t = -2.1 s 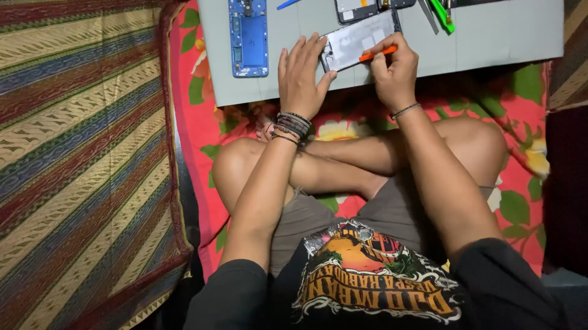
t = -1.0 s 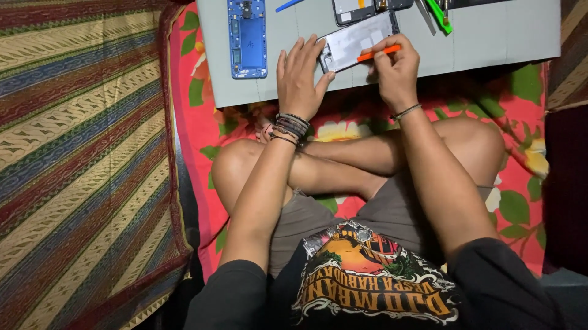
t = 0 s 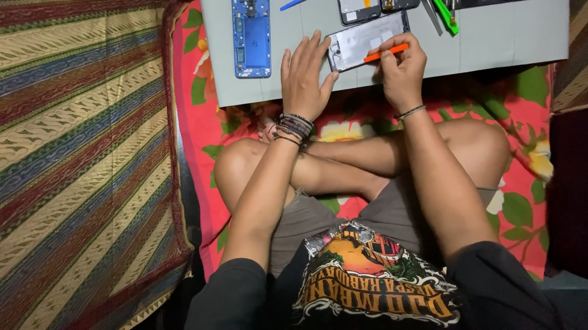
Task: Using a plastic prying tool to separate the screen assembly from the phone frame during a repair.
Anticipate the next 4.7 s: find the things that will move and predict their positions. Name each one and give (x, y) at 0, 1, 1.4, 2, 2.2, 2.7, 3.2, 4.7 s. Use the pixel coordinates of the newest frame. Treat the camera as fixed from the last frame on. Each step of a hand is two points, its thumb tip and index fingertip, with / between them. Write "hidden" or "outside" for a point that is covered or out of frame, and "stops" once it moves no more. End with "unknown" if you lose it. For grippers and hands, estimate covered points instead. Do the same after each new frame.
silver phone frame with black rim: (367, 40) (360, 40) stops
orange plastic prying tool: (386, 53) (391, 69) (380, 77) (371, 65) (369, 64) stops
right hand: (386, 55)/(388, 48) (390, 68)/(384, 59) (379, 79)/(376, 68) (371, 66)/(368, 58) (371, 66)/(367, 56) (372, 62)/(370, 54) (371, 62)/(370, 54) (369, 68)/(366, 59)

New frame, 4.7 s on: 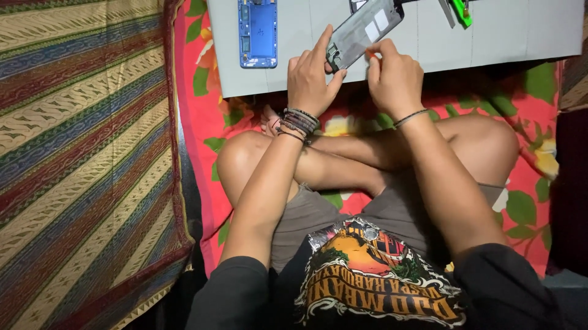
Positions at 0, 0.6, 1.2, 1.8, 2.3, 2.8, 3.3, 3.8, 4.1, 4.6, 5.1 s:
orange plastic prying tool: (374, 57) (377, 56) (377, 54) (372, 60) (372, 57) (371, 60) (373, 54) (374, 53) (376, 50) (386, 41) (381, 44)
right hand: (378, 61)/(375, 52) (379, 57)/(379, 48) (378, 60)/(377, 52) (372, 67)/(373, 54) (376, 62)/(374, 54) (373, 67)/(372, 54) (377, 63)/(375, 51) (379, 58)/(376, 49) (380, 55)/(378, 47) (389, 44)/(389, 44) (382, 47)/(383, 47)

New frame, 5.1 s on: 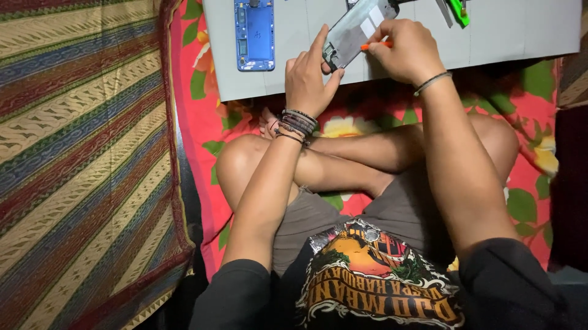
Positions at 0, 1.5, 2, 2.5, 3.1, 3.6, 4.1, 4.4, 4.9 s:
orange plastic prying tool: (377, 45) (380, 41) (374, 48) (373, 50) (368, 54) (361, 61) (378, 44) (371, 53) (366, 56)
right hand: (378, 48)/(379, 48) (380, 48)/(380, 40) (375, 54)/(370, 49) (373, 56)/(371, 52) (369, 60)/(367, 56) (361, 66)/(360, 63) (377, 50)/(377, 46) (369, 56)/(369, 55) (365, 62)/(365, 60)

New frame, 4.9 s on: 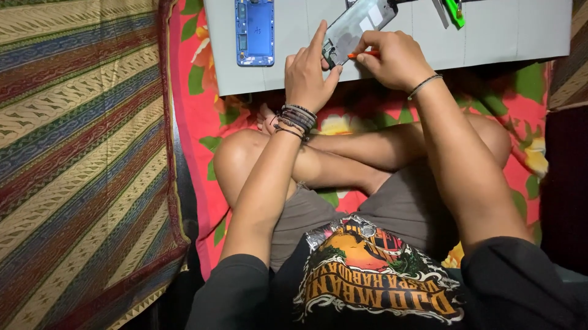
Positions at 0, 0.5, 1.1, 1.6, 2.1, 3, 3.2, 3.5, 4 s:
orange plastic prying tool: (365, 54) (360, 59) (381, 39) (377, 45) (362, 57) (378, 46) (370, 52) (364, 57) (360, 60)
right hand: (364, 59)/(364, 57) (360, 65)/(358, 61) (380, 43)/(379, 40) (376, 50)/(376, 46) (361, 63)/(361, 60) (376, 52)/(376, 48) (369, 58)/(367, 55) (362, 62)/(362, 59) (359, 65)/(360, 64)

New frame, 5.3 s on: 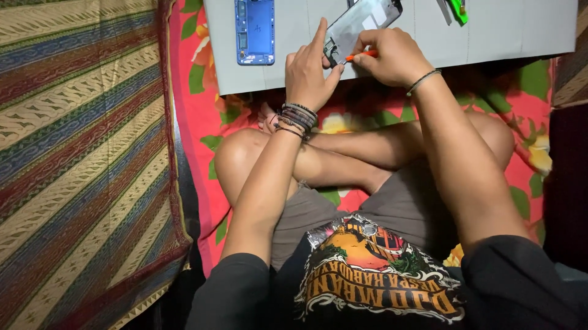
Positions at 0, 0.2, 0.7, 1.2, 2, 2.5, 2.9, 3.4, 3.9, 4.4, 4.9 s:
orange plastic prying tool: (363, 55) (362, 57) (381, 31) (380, 40) (361, 57) (359, 59) (361, 59) (377, 33) (379, 44) (350, 73) (371, 57)
left hand: (337, 65)/(322, 19) (337, 65)/(323, 19) (338, 67)/(325, 20) (338, 66)/(325, 20) (337, 66)/(322, 20) (328, 71)/(322, 20) (331, 70)/(322, 20) (335, 68)/(323, 22) (343, 64)/(340, 42) (339, 67)/(338, 73) (315, 48)/(313, 54)
right hand: (362, 60)/(362, 59) (361, 62)/(360, 59) (387, 35)/(386, 36) (378, 45)/(381, 41) (361, 61)/(363, 60) (359, 63)/(361, 60) (360, 64)/(361, 62) (383, 38)/(382, 35) (384, 50)/(379, 45) (351, 79)/(351, 76) (375, 64)/(373, 60)

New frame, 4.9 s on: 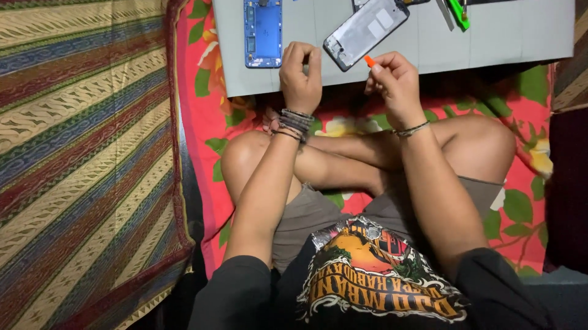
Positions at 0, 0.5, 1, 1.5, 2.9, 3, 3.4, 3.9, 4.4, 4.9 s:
orange plastic prying tool: (371, 62) (358, 72) (357, 74) (357, 75) (372, 52) (375, 48) (374, 52) (371, 58) (369, 61) (372, 56)
left hand: (317, 53)/(315, 58) (347, 72)/(347, 71) (341, 73)/(346, 71) (337, 69)/(338, 75) (349, 75)/(326, 41) stops
right hand: (375, 68)/(373, 65) (364, 78)/(361, 74) (364, 79)/(360, 77) (364, 80)/(360, 77) (367, 55)/(367, 54) (371, 50)/(371, 50) (370, 54)/(369, 55) (365, 59)/(364, 60) (363, 63)/(362, 63) (368, 58)/(366, 59)

